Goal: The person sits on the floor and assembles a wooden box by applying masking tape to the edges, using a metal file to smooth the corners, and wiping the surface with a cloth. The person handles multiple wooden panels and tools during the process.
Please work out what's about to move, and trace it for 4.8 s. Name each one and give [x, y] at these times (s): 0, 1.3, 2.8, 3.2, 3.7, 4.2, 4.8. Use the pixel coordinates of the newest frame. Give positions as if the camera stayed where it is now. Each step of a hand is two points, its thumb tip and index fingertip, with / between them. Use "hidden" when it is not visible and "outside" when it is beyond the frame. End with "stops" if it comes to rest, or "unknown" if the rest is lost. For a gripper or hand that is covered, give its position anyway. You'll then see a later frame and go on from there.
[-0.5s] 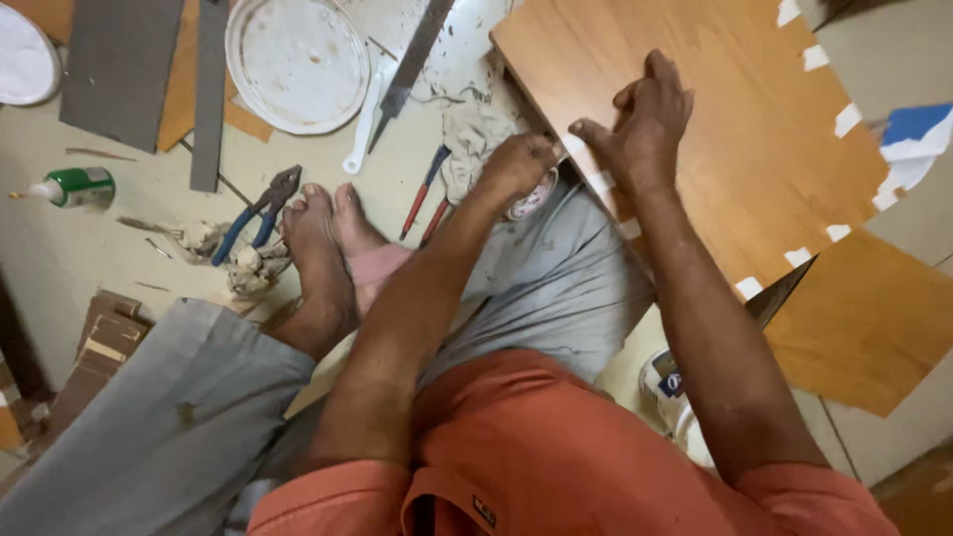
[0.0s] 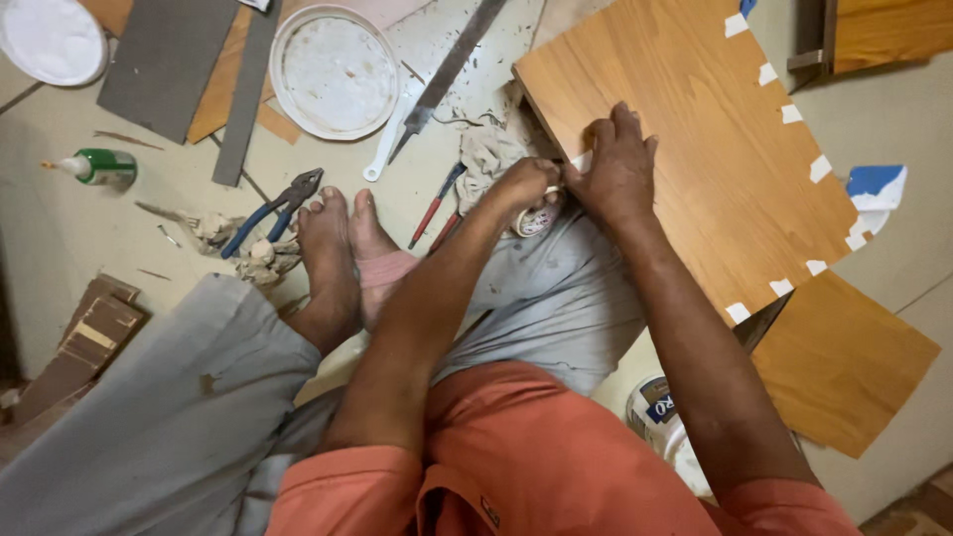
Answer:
roll of masking tape: [536, 216] hidden [533, 179] [551, 182] hidden hidden [509, 137]
left hand: [563, 170]/[574, 179] [557, 157]/[544, 99] [553, 124]/[559, 136] [554, 113]/[566, 129] [535, 109]/[528, 69] [537, 91]/[522, 83] [533, 91]/[531, 104]
right hand: [567, 171]/[593, 136] [565, 132]/[571, 132] [553, 128]/[572, 82] [551, 131]/[568, 90] [539, 106]/[547, 77] [547, 62]/[559, 50] [543, 70]/[581, 46]

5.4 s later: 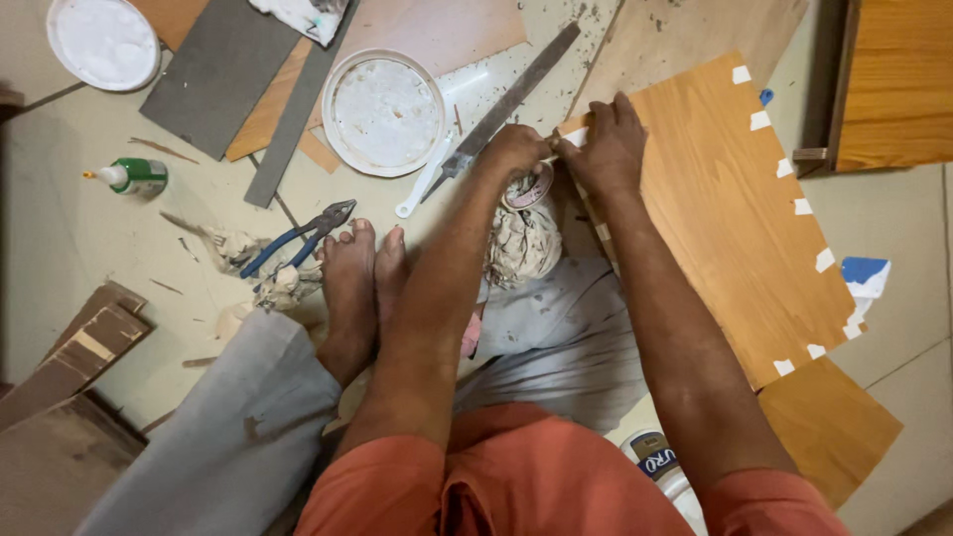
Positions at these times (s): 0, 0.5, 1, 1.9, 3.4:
roll of masking tape: [526, 185] [540, 198] [524, 201] [513, 205] [493, 206]
left hand: [558, 144]/[546, 162] [566, 147]/[566, 162] [526, 155]/[526, 169] [503, 158]/[512, 173] [474, 159]/[486, 163]
right hand: [558, 147]/[597, 105] [557, 150]/[585, 110] [548, 143]/[575, 106] [551, 136]/[563, 95] [532, 171]/[551, 98]

